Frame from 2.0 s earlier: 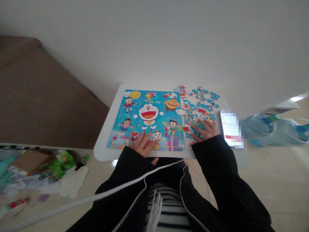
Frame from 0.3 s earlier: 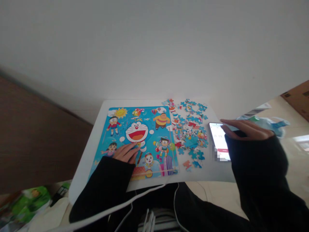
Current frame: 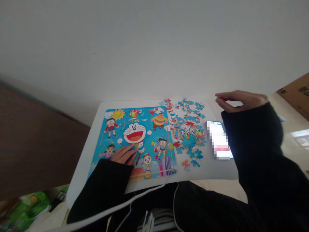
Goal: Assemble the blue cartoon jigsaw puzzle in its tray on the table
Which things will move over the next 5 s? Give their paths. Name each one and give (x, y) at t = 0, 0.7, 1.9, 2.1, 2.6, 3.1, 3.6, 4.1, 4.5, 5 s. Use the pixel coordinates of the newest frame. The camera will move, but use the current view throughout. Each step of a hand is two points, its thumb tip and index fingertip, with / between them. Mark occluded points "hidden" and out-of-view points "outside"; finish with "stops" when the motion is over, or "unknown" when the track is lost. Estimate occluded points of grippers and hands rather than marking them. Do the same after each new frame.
mostly blue puzzle piece: hidden hidden hidden hidden (191, 140) (192, 139) (198, 129) hidden hidden hidden
left hand: (134, 152)/(138, 149) (135, 152)/(137, 150) (137, 153)/(138, 151) (137, 153)/(138, 151) (137, 154)/(138, 151) (138, 155)/(139, 151) (163, 164)/(166, 161) (191, 161)/(191, 161) (175, 175)/(173, 165) (146, 185)/(146, 173)
right hand: (215, 99)/(214, 95) (193, 121)/(192, 115) (204, 133)/(203, 128) (204, 134)/(202, 129) (200, 133)/(201, 128) (193, 146)/(191, 133) (197, 136)/(198, 125) (188, 148)/(186, 141) (191, 143)/(191, 139) (177, 143)/(174, 139)

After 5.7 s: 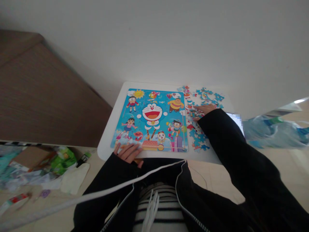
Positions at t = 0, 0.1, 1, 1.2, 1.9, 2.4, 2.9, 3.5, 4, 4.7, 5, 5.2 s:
multicolored cartoon puzzle piece: hidden (201, 109) (185, 117) (173, 128) (175, 132) (175, 130) (176, 130) (176, 130) (176, 130) (176, 130) hidden hidden
red and blue puzzle piece: hidden hidden hidden hidden hidden hidden (198, 117) (164, 131) (179, 133) (182, 134) (174, 131) (171, 133)
left hand: (141, 158)/(142, 149) (140, 157)/(141, 149) (154, 155)/(155, 146) (166, 151)/(168, 145) (178, 157)/(179, 144) (178, 156)/(179, 143) (175, 158)/(177, 147) (155, 144)/(157, 140) (166, 135)/(164, 131) (163, 137)/(161, 130) (167, 138)/(165, 133) (163, 147)/(162, 139)
right hand: (193, 119)/(193, 107) (195, 119)/(196, 107) (187, 119)/(186, 114) (174, 130)/(174, 127) (177, 133)/(175, 130) (178, 133)/(175, 127) (201, 123)/(195, 115) (163, 134)/(162, 130) (177, 138)/(175, 130) (180, 136)/(175, 131) (175, 137)/(172, 129) (172, 138)/(169, 133)

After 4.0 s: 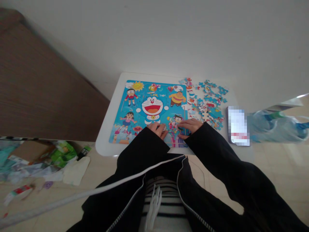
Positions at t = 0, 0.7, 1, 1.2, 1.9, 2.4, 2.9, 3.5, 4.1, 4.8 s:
red and blue puzzle piece: (180, 128) (183, 129) (175, 126) (172, 128) (172, 127) (139, 132) (137, 134) stops
left hand: (167, 130)/(164, 126) (163, 132)/(161, 125) (167, 133)/(165, 128) (164, 143)/(163, 135) (141, 147)/(139, 138) (134, 145)/(131, 134) (125, 147)/(124, 140) (129, 148)/(127, 140) stops
right hand: (178, 134)/(176, 125) (181, 132)/(176, 126) (176, 133)/(173, 124) (172, 133)/(169, 128) (172, 129)/(168, 126) (138, 134)/(134, 128) (135, 141)/(134, 138) (134, 140)/(131, 138) (139, 137)/(133, 136) (134, 141)/(134, 135)

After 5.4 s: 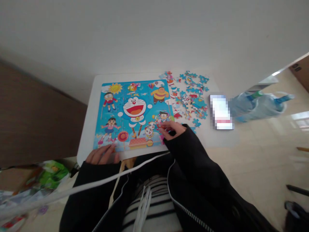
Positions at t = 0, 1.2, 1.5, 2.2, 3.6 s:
light blue puzzle piece: hidden (186, 131) (185, 131) (139, 136) (119, 145)
left hand: (118, 154)/(116, 144) (181, 123)/(184, 119) (181, 126)/(183, 119) (133, 139)/(135, 140) (116, 154)/(114, 146)
right hand: (159, 127)/(158, 124) (188, 140)/(184, 138) (188, 138)/(184, 137) (141, 139)/(137, 131) (120, 145)/(120, 140)

